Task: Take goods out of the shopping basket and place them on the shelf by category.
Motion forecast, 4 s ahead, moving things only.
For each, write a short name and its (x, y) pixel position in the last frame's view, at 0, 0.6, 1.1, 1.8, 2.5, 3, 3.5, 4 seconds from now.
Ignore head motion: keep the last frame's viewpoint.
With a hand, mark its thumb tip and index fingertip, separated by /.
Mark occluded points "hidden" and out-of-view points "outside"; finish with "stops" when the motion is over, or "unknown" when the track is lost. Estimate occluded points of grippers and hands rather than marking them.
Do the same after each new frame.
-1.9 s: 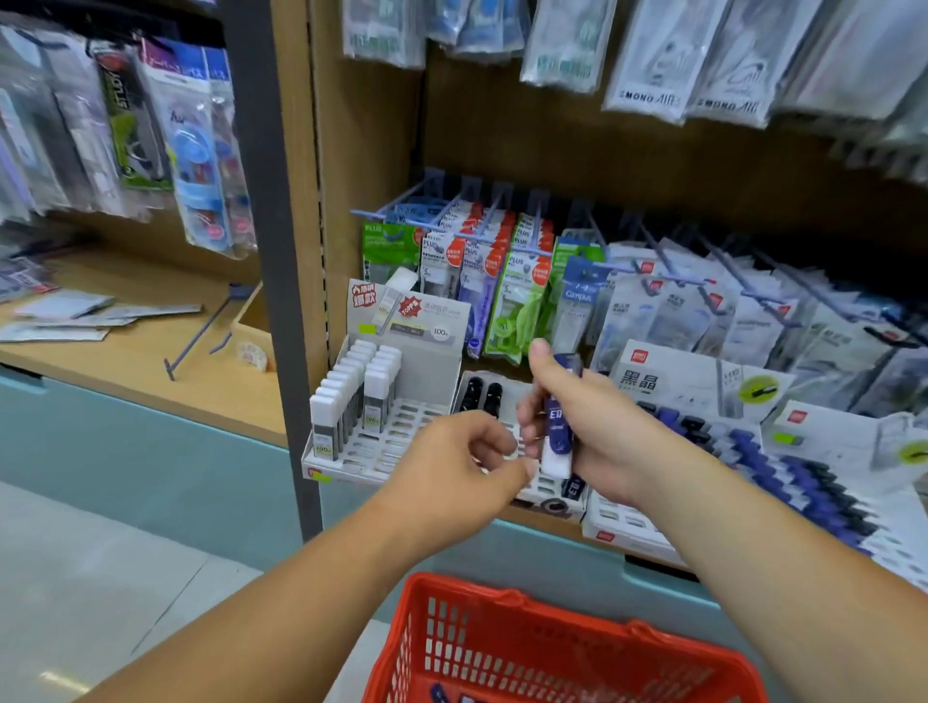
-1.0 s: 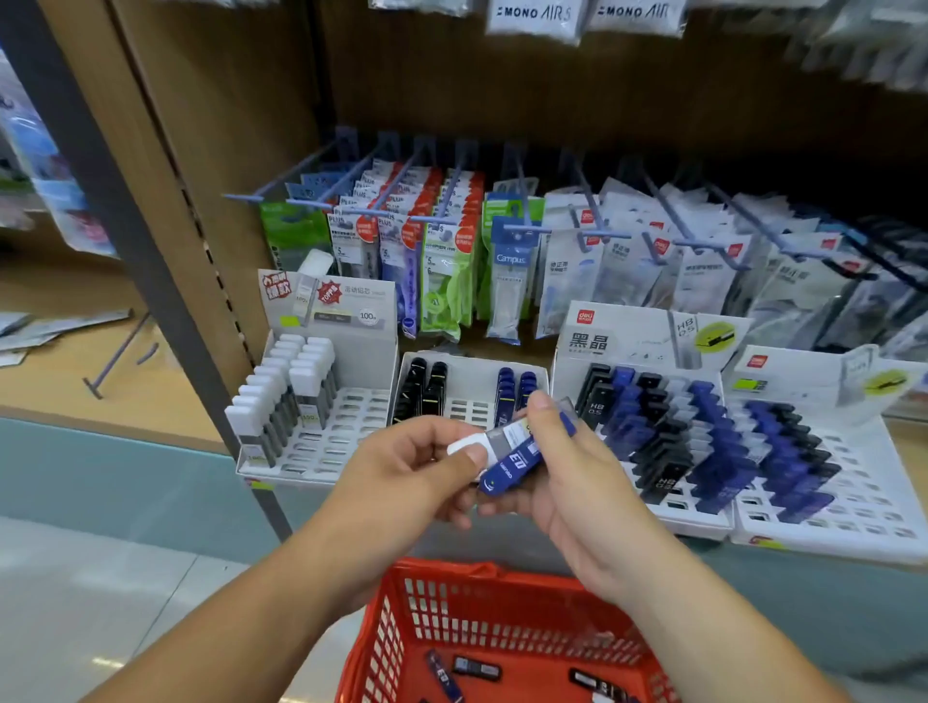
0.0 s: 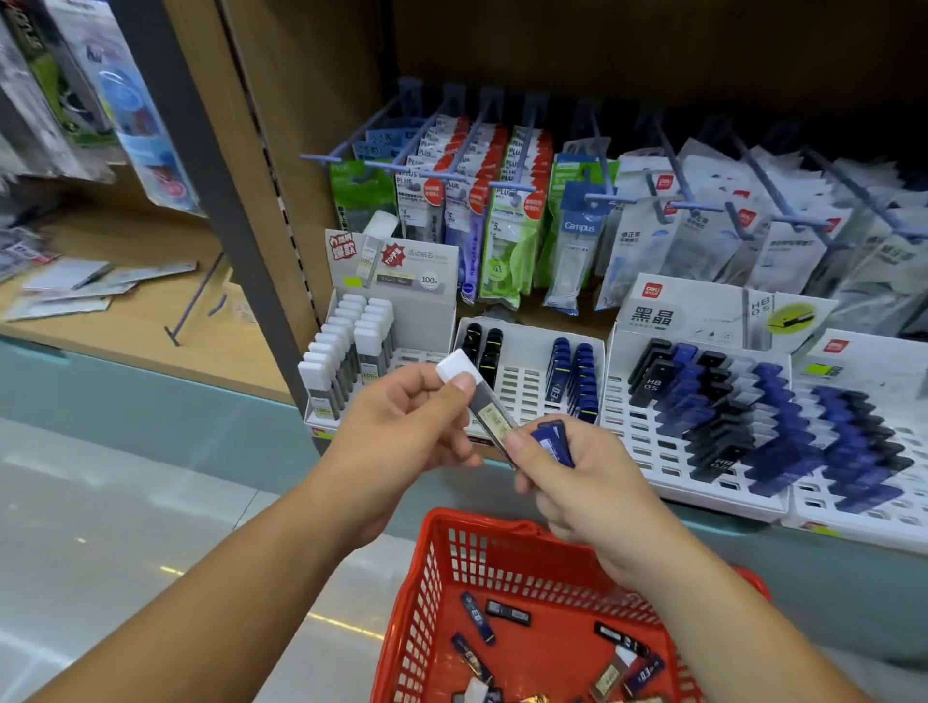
grey lead case with white cap: (483, 403) (351, 329) (360, 353) (363, 360) stops
navy lead case: (550, 442) (452, 437) (450, 408) (498, 401) (516, 405) (549, 396) (557, 385) (561, 386)
purple-blue lead case: (563, 439) (510, 404) (470, 377) (525, 393) (642, 429) (643, 426) (659, 409) (669, 411)
left hand: (473, 377)/(476, 404) (334, 306)/(347, 313) (348, 341)/(362, 335) (352, 356)/(368, 341) (517, 390)/(537, 374) (545, 373)/(546, 374) (545, 374)/(544, 389) (559, 377)/(555, 377)
right hand: (511, 429)/(512, 447) (426, 357)/(407, 395) (442, 374)/(407, 379) (495, 401)/(468, 390) (624, 418)/(600, 417) (625, 421)/(637, 407) (654, 401)/(651, 396) (678, 406)/(675, 400)

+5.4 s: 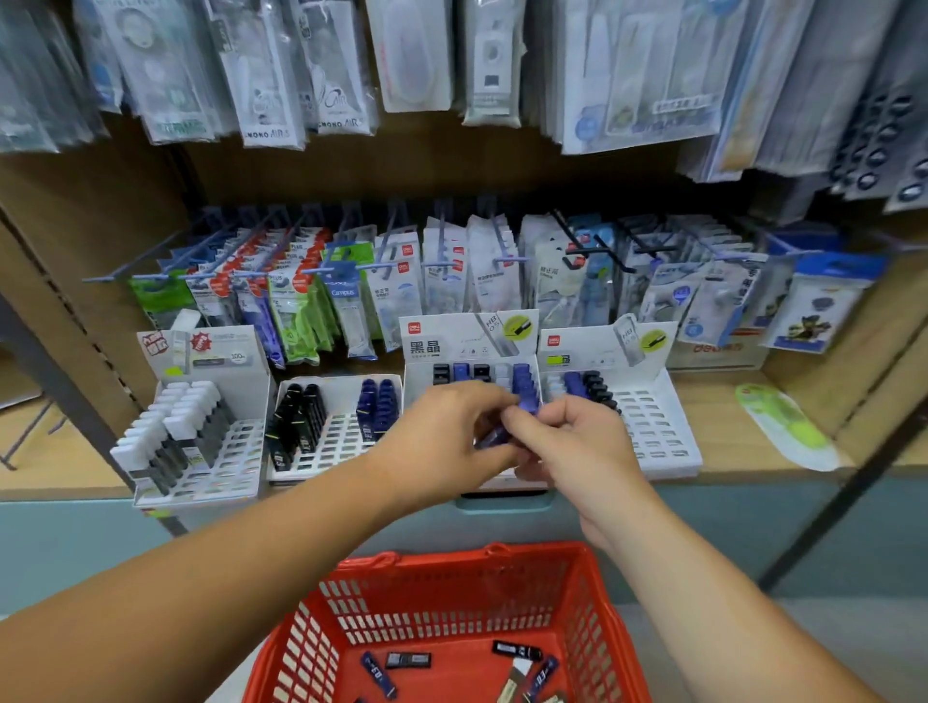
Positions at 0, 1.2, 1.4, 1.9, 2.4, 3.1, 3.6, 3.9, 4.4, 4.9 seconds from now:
purple-blue lead case: (500, 432) (623, 370) (620, 371) (614, 381) (610, 380) (610, 380) hidden hidden hidden hidden
pile of assorted lead cases: (464, 678) (464, 678) (464, 678) (464, 678) (464, 678) (464, 678) outside outside outside outside
left hand: (519, 449)/(514, 427) (617, 361)/(619, 354) (615, 365)/(624, 360) (609, 367)/(620, 373) (606, 365)/(610, 357) (404, 694)/(403, 689) outside outside outside outside
right hand: (504, 412)/(528, 430) (635, 448)/(668, 432) (632, 449)/(678, 428) (635, 445)/(677, 429) (629, 446)/(668, 422) outside outside outside/(441, 702) outside/(457, 678) outside/(551, 678)

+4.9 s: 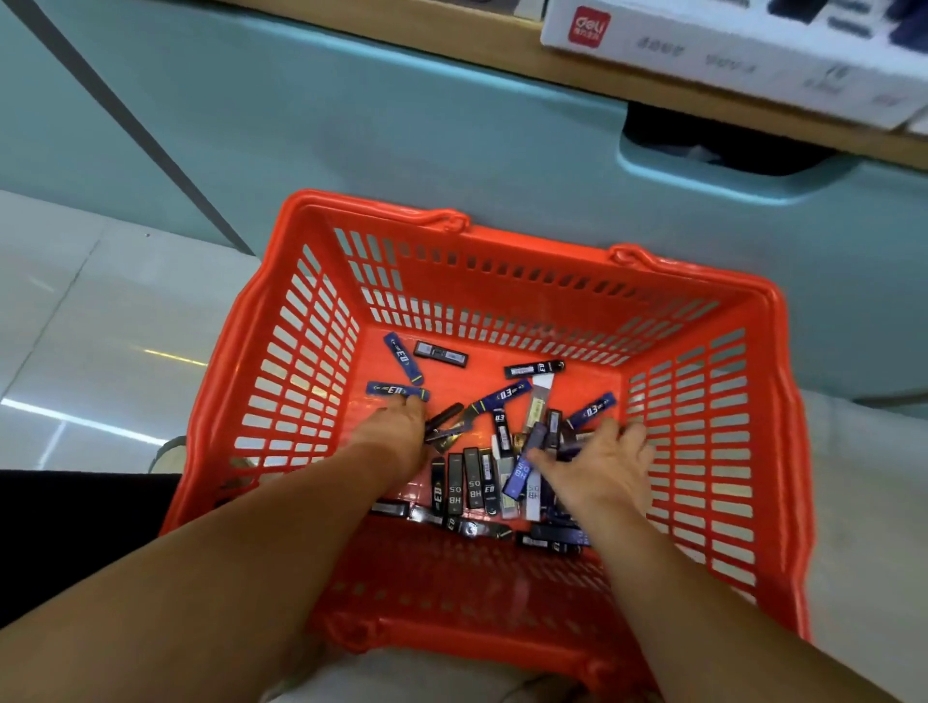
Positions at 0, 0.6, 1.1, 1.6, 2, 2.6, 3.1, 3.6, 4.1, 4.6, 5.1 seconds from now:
translucent lead case: hidden hidden (534, 414) (547, 402) (572, 338) outside hidden hidden hidden hidden hidden
translucent lead case: hidden hidden hidden hidden (537, 481) (605, 354) hidden hidden hidden hidden hidden
blue HB lead case: hidden hidden hidden hidden (410, 518) (80, 464) hidden hidden hidden outside outside
grey lead case with white cap: hidden hidden hidden (443, 402) (475, 408) (300, 73) hidden hidden hidden hidden hidden
bunch of navy and black lead cases: hidden hidden (435, 411) (453, 406) (496, 417) (380, 182) hidden hidden hidden hidden hidden
pile of assorted lead cases: (496, 464) (483, 446) (482, 450) (488, 456) (484, 377) stops
left hand: (428, 446)/(416, 404) (429, 425)/(422, 404) (443, 432)/(432, 419) (476, 412)/(455, 424) (538, 420)/(500, 438) (425, 314)/(382, 275) unknown
right hand: (524, 444)/(609, 417) (486, 449)/(577, 423) (505, 443)/(536, 412) (531, 440)/(533, 412) (529, 382)/(527, 377) (535, 3)/(542, 26) unknown

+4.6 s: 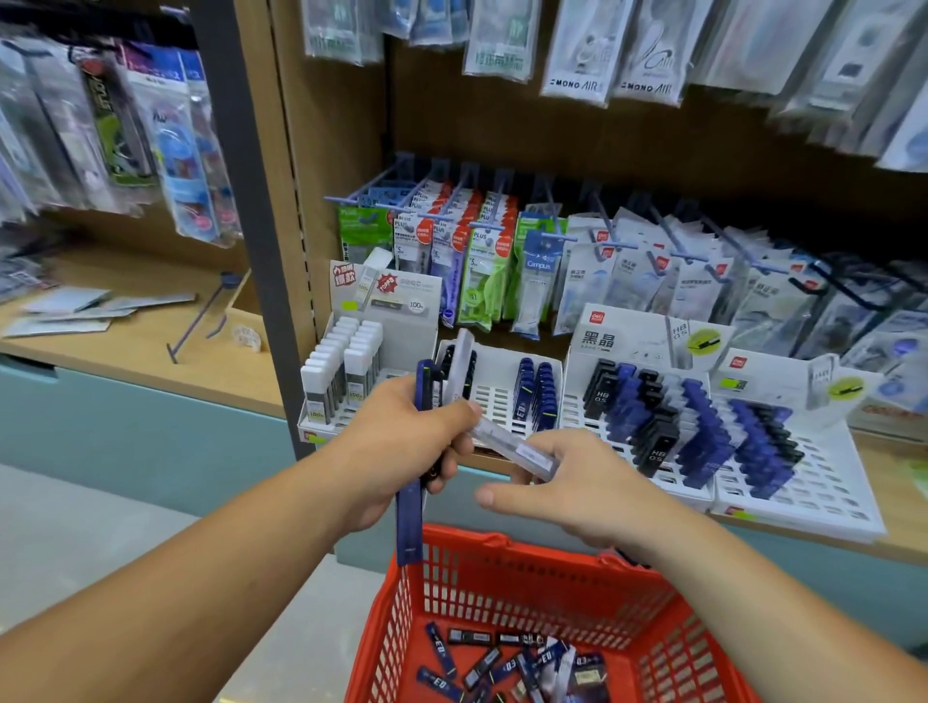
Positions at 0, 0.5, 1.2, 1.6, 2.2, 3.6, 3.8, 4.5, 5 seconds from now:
translucent lead case: (513, 448) (604, 432) (677, 476) (716, 449) (692, 444) hidden hidden hidden hidden
translucent lead case: (458, 370) (543, 383) (647, 399) (644, 401) (662, 433) (706, 438) (702, 447) (687, 449) (696, 451)
blue HB lead case: (409, 519) (498, 535) (578, 511) (586, 521) (575, 535) (586, 525) (585, 527) (599, 493) (606, 466)
blue HB lead case: (666, 534) (712, 554) (772, 546) (801, 542) hidden hidden hidden hidden (747, 578)
black HB lead case: (654, 472) (688, 444) (746, 443) (774, 443) (747, 448) (768, 442) (760, 448) (713, 464) (677, 477)
bunch of navy and black lead cases: (429, 394) (500, 405) (614, 416) (616, 414) (618, 436) (594, 413) (592, 413) (564, 399) (553, 383)
left hand: (475, 404)/(467, 420) (553, 413)/(547, 432) (656, 423)/(639, 450) (659, 425)/(642, 436) (664, 479)/(641, 461) (642, 407)/(631, 446) (638, 404)/(625, 442) (600, 368)/(601, 396) (581, 354)/(598, 392)
right hand: (483, 491)/(532, 490) (609, 426)/(611, 436) (693, 480)/(708, 471) (713, 430)/(717, 402) (696, 436)/(705, 433) (717, 429)/(723, 422) (712, 441)/(718, 436) (696, 449)/(685, 421) (623, 477)/(625, 482)

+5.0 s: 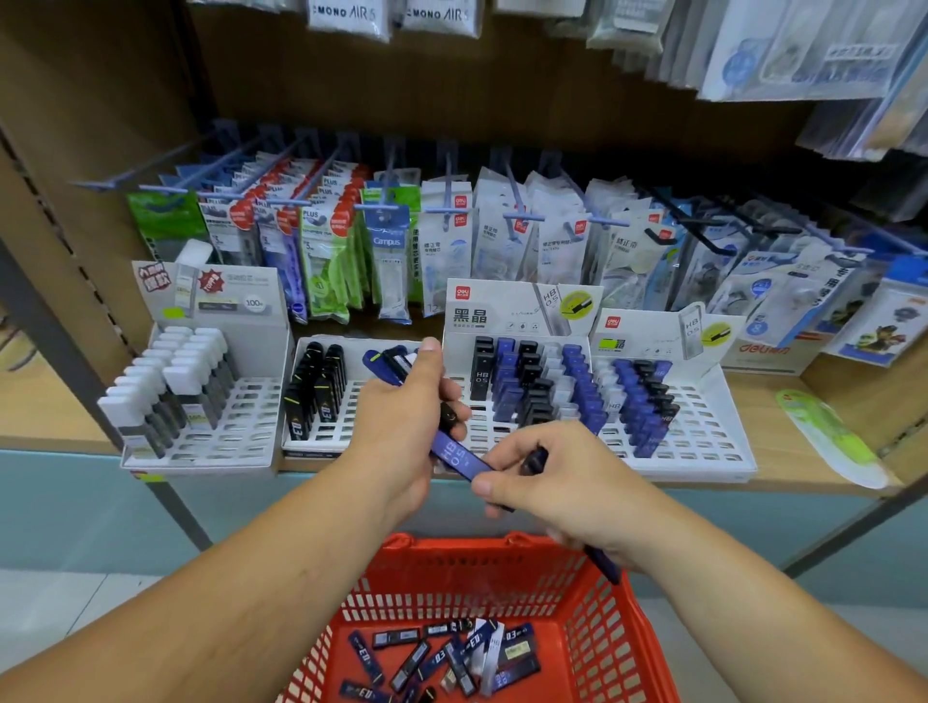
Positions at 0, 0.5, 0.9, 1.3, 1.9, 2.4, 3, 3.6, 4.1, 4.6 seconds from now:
blue HB lead case: (464, 461) (494, 403) (505, 405) (512, 409) hidden hidden (512, 405) stops
black HB lead case: hidden hidden hidden hidden (575, 419) (715, 416) (684, 434) (676, 434) (674, 427) hidden
blue HB lead case: (602, 562) (604, 538) (623, 512) (627, 482) (642, 485) (777, 520) hidden hidden hidden (705, 466)
black HB lead case: (534, 462) (575, 434) (609, 530) (603, 499) (704, 458) (786, 426) (739, 448) (717, 442) (715, 437) (702, 442)
grey lead case with white cap: hidden hidden hidden hidden (500, 534) (540, 523) (550, 558) (541, 552) stops
bunch of navy and black lead cases: (400, 377) (434, 374) (486, 378) (498, 378) (516, 427) (577, 410) (585, 467) (572, 459) stops
left hand: (430, 339)/(451, 380) (475, 379)/(473, 385) (499, 388)/(498, 390) (516, 378)/(509, 387) (571, 444)/(561, 460) (627, 407)/(598, 442) (648, 493)/(614, 482) (631, 481)/(603, 470) (630, 483)/(600, 474) (632, 474)/(606, 474)
right hand: (477, 473)/(482, 477) (521, 415)/(520, 432) (600, 365)/(596, 430) (628, 349)/(626, 404) (639, 361)/(612, 383) (727, 391)/(740, 393) (697, 436)/(694, 425) (688, 428)/(668, 418) (688, 428)/(669, 416) (707, 362)/(688, 379)

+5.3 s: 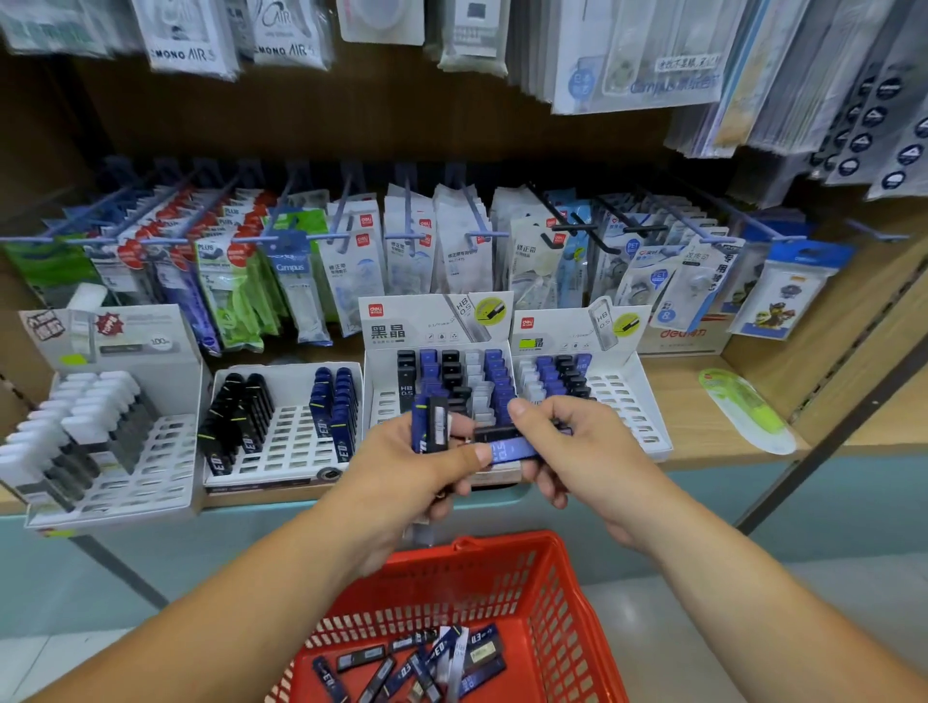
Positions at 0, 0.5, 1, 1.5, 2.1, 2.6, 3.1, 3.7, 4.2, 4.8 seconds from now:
blue HB lead case: (515, 448) (399, 416) (419, 430) (429, 425) (433, 423) (430, 425) hidden hidden hidden hidden
black HB lead case: (508, 432) (479, 411) (497, 411) (506, 393) (500, 371) (482, 373) (461, 361) (446, 396) (480, 411) (455, 420)
grey lead case with white cap: (422, 529) hidden hidden hidden hidden (403, 387) (381, 394) (396, 439) (424, 461) (379, 431)
bunch of navy and black lead cases: (431, 429) (337, 394) (397, 406) (392, 382) (413, 393) (388, 390) (363, 386) (375, 408) (406, 433) (313, 428)
left hand: (486, 450)/(470, 431) (373, 398)/(374, 391) (402, 407)/(405, 414) (412, 385)/(418, 375) (430, 388)/(429, 393) (413, 386)/(416, 382) (401, 377)/(414, 405) (423, 389)/(448, 397) (458, 444)/(474, 440) (359, 442)/(379, 442)
right hand: (512, 401)/(521, 440) (489, 391)/(487, 409) (503, 391)/(498, 410) (518, 377)/(509, 394) (518, 359)/(512, 375) (500, 360)/(495, 378) (475, 350)/(474, 367) (453, 367)/(430, 386) (426, 409)/(429, 402) (406, 400)/(404, 375)

